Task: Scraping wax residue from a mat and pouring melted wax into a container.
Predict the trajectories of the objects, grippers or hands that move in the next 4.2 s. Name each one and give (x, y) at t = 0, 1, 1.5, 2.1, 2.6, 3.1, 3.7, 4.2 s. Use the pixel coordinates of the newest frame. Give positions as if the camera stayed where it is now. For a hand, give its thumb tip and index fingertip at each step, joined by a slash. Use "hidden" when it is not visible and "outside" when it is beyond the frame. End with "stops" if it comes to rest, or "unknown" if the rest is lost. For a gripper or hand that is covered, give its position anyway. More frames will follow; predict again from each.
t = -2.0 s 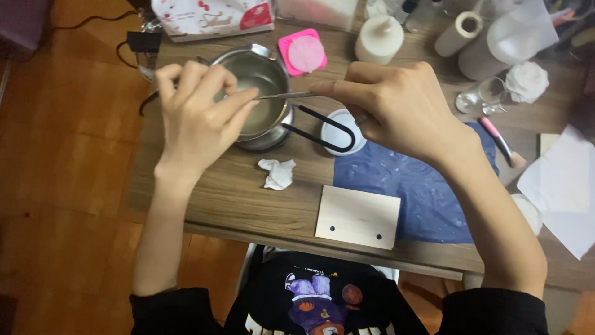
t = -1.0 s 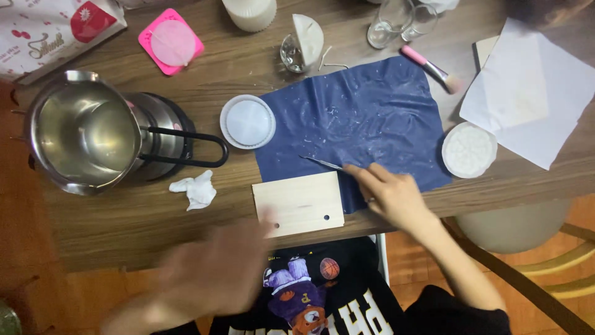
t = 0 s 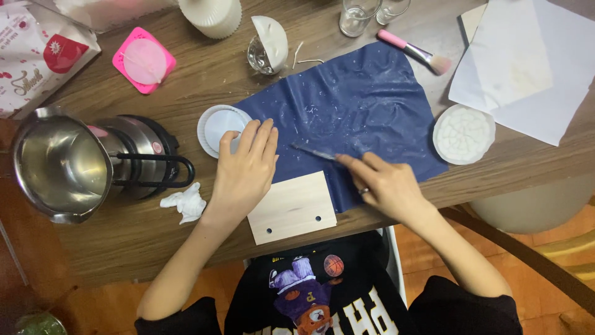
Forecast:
thin metal scraping tool: (330, 157) (341, 146) (343, 145) (341, 138) (346, 138) (349, 132) (348, 126) (359, 139)
left hand: (277, 151)/(277, 132) (282, 134)/(286, 120) (281, 133)/(292, 111) (293, 123)/(317, 96) (288, 122)/(315, 101) (290, 121)/(314, 106) (293, 122)/(316, 107) (294, 137)/(309, 116)
right hand: (360, 174)/(342, 158) (367, 154)/(354, 147) (369, 159)/(356, 149) (363, 154)/(351, 142) (369, 153)/(356, 144) (370, 149)/(357, 138) (378, 142)/(359, 128) (409, 153)/(375, 138)

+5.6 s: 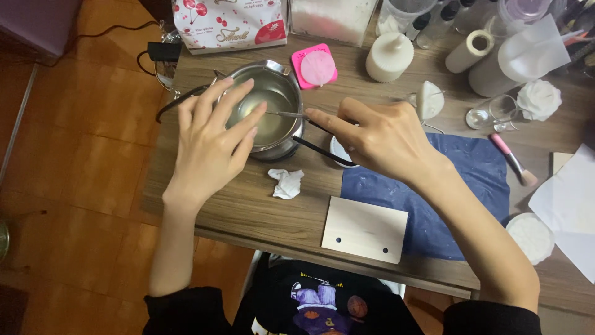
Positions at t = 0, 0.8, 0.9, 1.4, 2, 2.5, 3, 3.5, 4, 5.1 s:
thin metal scraping tool: (301, 116) (323, 121) (338, 123) (464, 237) (394, 277) (435, 290) (412, 262) (376, 234) stops
half-round white wax piece: (430, 100) (430, 100) (430, 100) (430, 100) (430, 100) (430, 100) (430, 100) (430, 100) (420, 95) (417, 186)
left hand: (250, 127)/(266, 108) (251, 104)/(249, 107) (235, 102)/(257, 95) (275, 202)/(284, 194) (385, 264)/(378, 254) unknown
right hand: (349, 119)/(309, 108) (376, 129)/(343, 114) (394, 129)/(359, 117) (498, 246)/(497, 242) (437, 279)/(431, 270) (481, 297)/(468, 289) (446, 272)/(439, 263) (403, 229)/(411, 218) (409, 107)/(427, 80) (426, 193)/(413, 179)

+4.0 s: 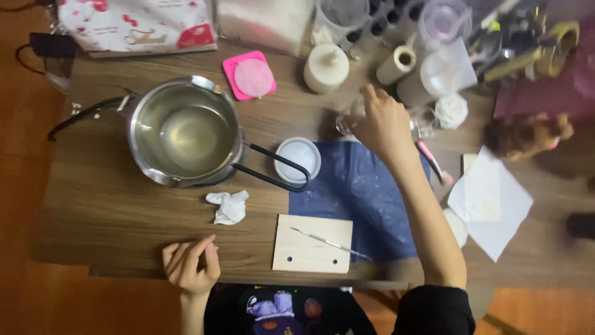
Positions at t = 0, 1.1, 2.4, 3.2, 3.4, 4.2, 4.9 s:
steel melting pot with black handle: (184, 131) (184, 131) (184, 131) (181, 129) (196, 129) (349, 126) (343, 133)
half-round white wax piece: (359, 107) (361, 193) (359, 202) stops
left hand: (209, 244)/(214, 238) (214, 236)/(218, 234) (216, 239)/(222, 239) (238, 228)/(247, 228) (238, 230)/(249, 229) (243, 227)/(254, 223) (242, 225)/(255, 222)
right hand: (350, 119)/(365, 93) (370, 201)/(359, 189) (359, 112)/(378, 89) (232, 164)/(235, 170) (250, 184)/(247, 174) (379, 192)/(377, 170) (372, 192)/(377, 184)

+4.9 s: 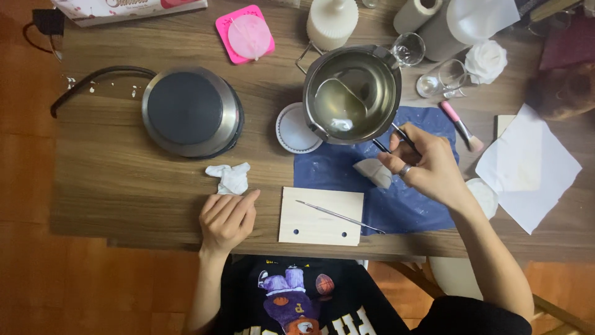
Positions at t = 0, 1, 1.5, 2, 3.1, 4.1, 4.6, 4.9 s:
steel melting pot with black handle: (352, 94) (350, 84) (346, 82) (345, 82) (344, 86) (341, 87) (336, 91) (330, 92)
right hand: (386, 160)/(392, 150) (379, 151)/(389, 142) (377, 149)/(386, 139) (377, 148)/(387, 137) (377, 150)/(388, 140) (376, 150)/(387, 141) (373, 154)/(383, 144) (368, 153)/(377, 143)

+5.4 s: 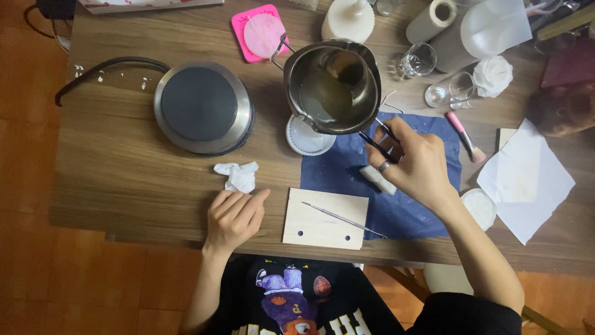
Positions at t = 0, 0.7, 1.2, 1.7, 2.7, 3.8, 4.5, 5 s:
steel melting pot with black handle: (332, 87) (345, 77) (358, 83) (360, 97) (334, 86) (346, 100) (347, 84) (332, 93)
right hand: (370, 151)/(381, 140) (379, 144)/(390, 134) (389, 150)/(401, 142) (392, 163)/(404, 154) (370, 151)/(382, 142) (382, 163)/(394, 156) (380, 149)/(393, 141) (370, 157)/(383, 150)

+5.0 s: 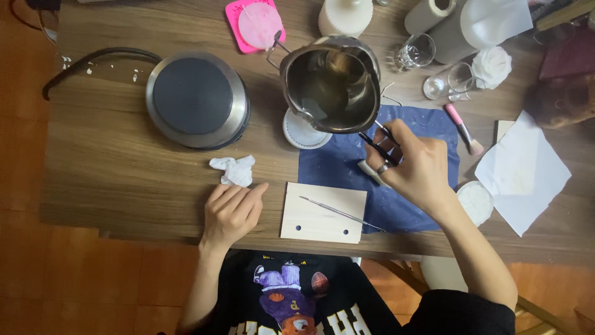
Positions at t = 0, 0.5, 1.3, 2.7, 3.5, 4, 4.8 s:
steel melting pot with black handle: (330, 85) (343, 93) (329, 80) (329, 85) (344, 81) (327, 86) (340, 100)
right hand: (369, 151)/(383, 143) (381, 156)/(395, 151) (370, 145)/(384, 139) (369, 148)/(383, 143) (383, 146)/(396, 140) (369, 148)/(383, 144) (384, 159)/(396, 158)

